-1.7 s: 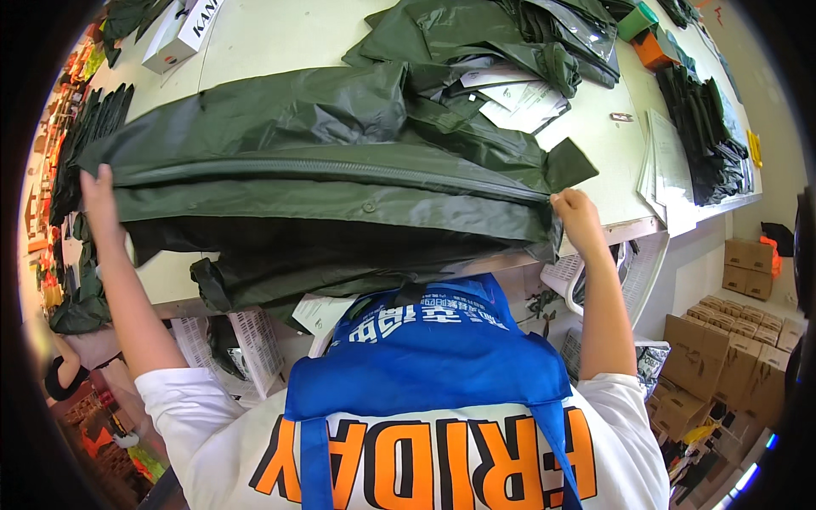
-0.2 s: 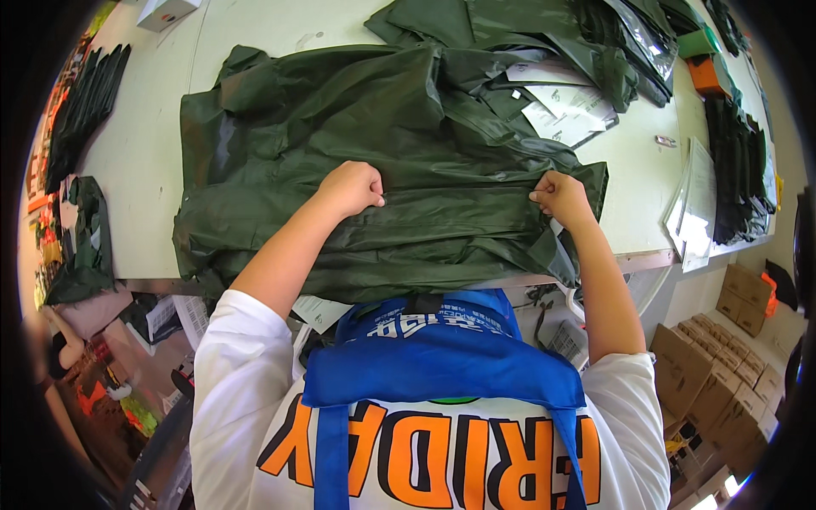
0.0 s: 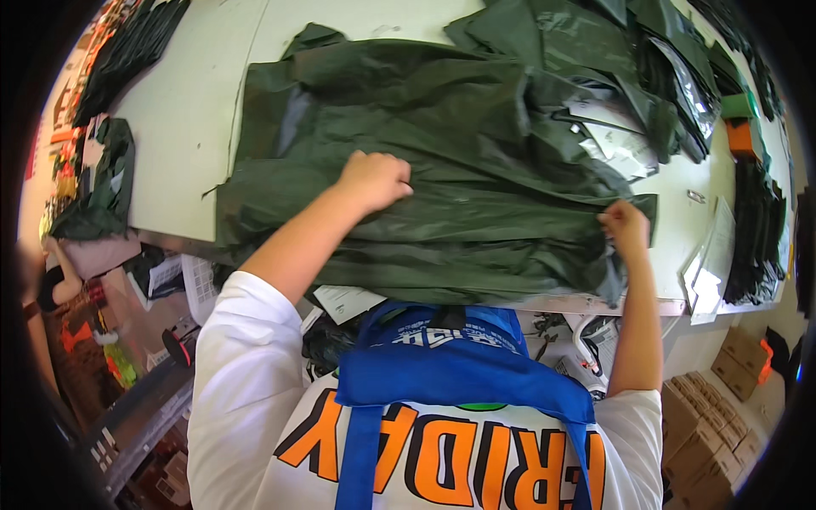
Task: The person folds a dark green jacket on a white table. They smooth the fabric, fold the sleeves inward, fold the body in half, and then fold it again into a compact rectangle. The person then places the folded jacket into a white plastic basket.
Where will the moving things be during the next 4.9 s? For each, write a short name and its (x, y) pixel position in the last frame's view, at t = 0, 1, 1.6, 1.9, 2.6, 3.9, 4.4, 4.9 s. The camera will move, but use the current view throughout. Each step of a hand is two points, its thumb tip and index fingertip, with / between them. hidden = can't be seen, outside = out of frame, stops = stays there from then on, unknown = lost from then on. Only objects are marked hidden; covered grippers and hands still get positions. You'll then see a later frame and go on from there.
dark green jacket: (427, 172) (401, 180) (407, 183) (429, 188) (394, 194) hidden (696, 108) hidden
left hand: (408, 191)/(399, 185) (279, 211)/(276, 208) (271, 214)/(267, 205) (267, 203)/(261, 177) (242, 255)/(269, 217) unknown
right hand: (602, 218)/(608, 218) (402, 214)/(409, 208) (400, 214)/(405, 204) (529, 131)/(534, 127) (613, 244)/(602, 230) unknown

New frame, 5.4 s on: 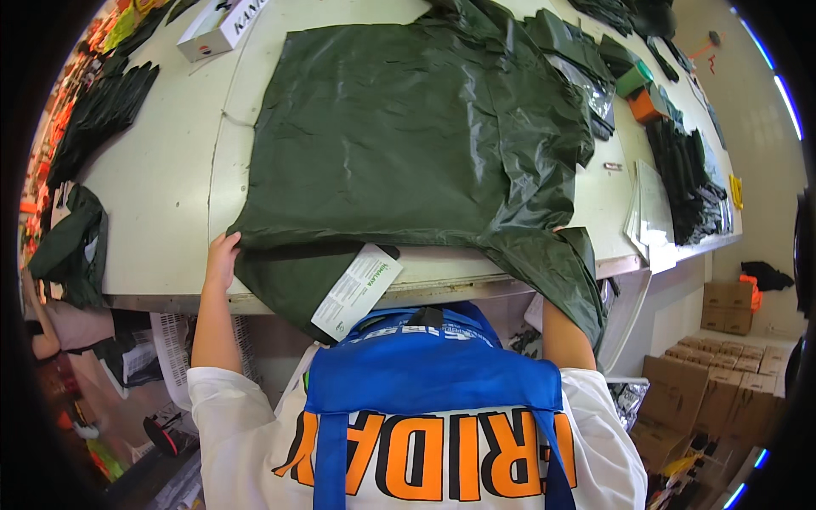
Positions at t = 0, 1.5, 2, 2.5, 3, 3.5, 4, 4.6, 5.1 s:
dark green jacket: (414, 140) (416, 162) (381, 157) (355, 155) (386, 140) (402, 134) (383, 153) stops
left hand: (237, 233)/(243, 228) (443, 312)/(438, 300) (293, 224)/(271, 207) (332, 247)/(306, 231) (384, 201)/(388, 198) (389, 207)/(395, 192) (365, 210)/(380, 204) (373, 222)/(387, 212) (343, 254)/(332, 247)
right hand: (549, 237)/(551, 230) (555, 181)/(561, 181) (407, 229)/(405, 211) (382, 188)/(383, 200) (412, 219)/(416, 199) (456, 186)/(432, 189) (412, 244)/(404, 222) (468, 178)/(459, 166) (445, 196)/(443, 184)

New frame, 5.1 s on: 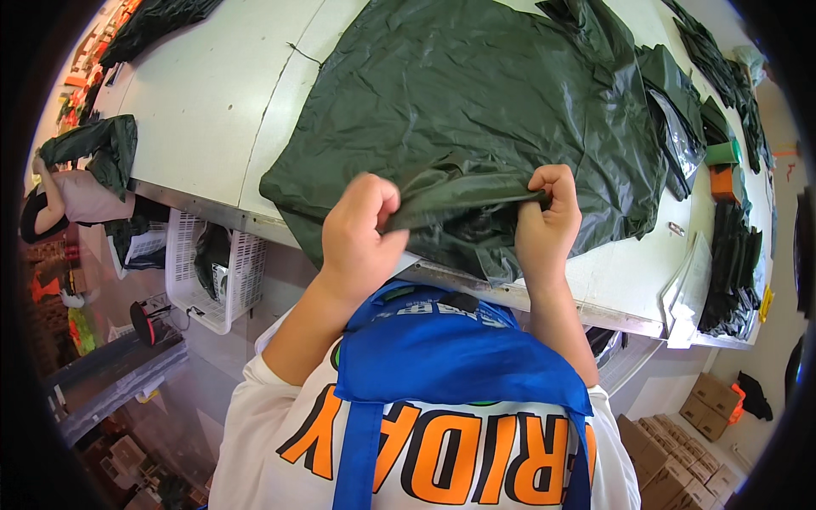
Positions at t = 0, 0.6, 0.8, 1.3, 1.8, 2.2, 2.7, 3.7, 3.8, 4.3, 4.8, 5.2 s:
dark green jacket: (478, 127) (468, 139) (472, 136) (464, 141) (465, 145) (466, 147) (467, 155) (491, 125) (493, 127) (497, 132) (516, 151) (528, 162)
left hand: (400, 219)/(393, 211) (292, 151)/(286, 148) (326, 161)/(311, 160) (299, 140)/(299, 149) (298, 129)/(280, 116) (299, 172)/(301, 154) (267, 212)/(278, 199) (312, 127)/(307, 124) (320, 132)/(311, 132) (312, 129)/(300, 136) (381, 123)/(378, 92) (551, 159)/(564, 153)
right hand: (528, 200)/(533, 187) (483, 250)/(512, 212) (487, 249)/(519, 212) (491, 241)/(528, 206) unknown

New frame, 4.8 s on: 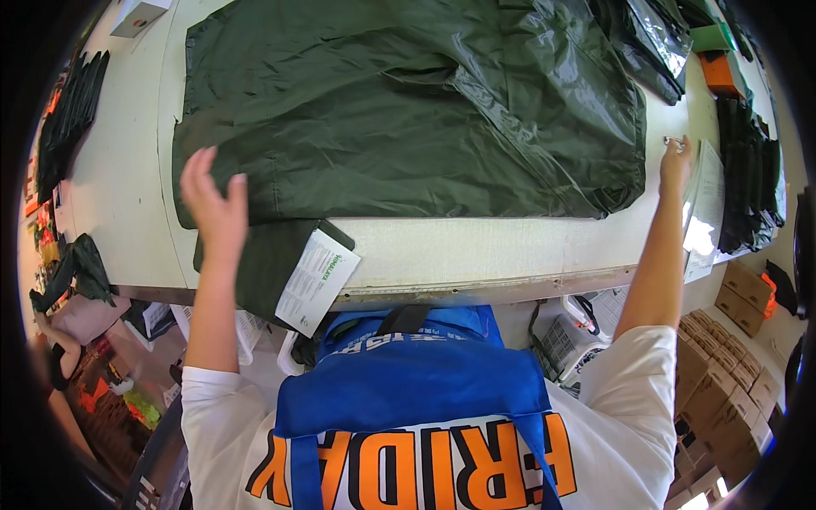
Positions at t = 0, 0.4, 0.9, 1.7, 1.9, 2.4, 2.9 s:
dark green jacket: (414, 115) (434, 123) (445, 124) (440, 117) stops
small metal thread snips: (673, 142) (673, 141) (671, 156) (515, 118) (495, 121) (491, 112) (492, 102)
left hand: (237, 174)/(214, 149) (461, 110)/(475, 97) (456, 128)/(456, 124) (451, 121)/(452, 118) (456, 123)/(452, 125) (457, 122)/(455, 124) (439, 116)/(424, 104)
right hand: (674, 140)/(683, 130) (668, 153)/(669, 145) (673, 161)/(679, 159) (521, 138)/(517, 109) (505, 135)/(502, 113) (500, 125)/(496, 107) (501, 117)/(497, 96)

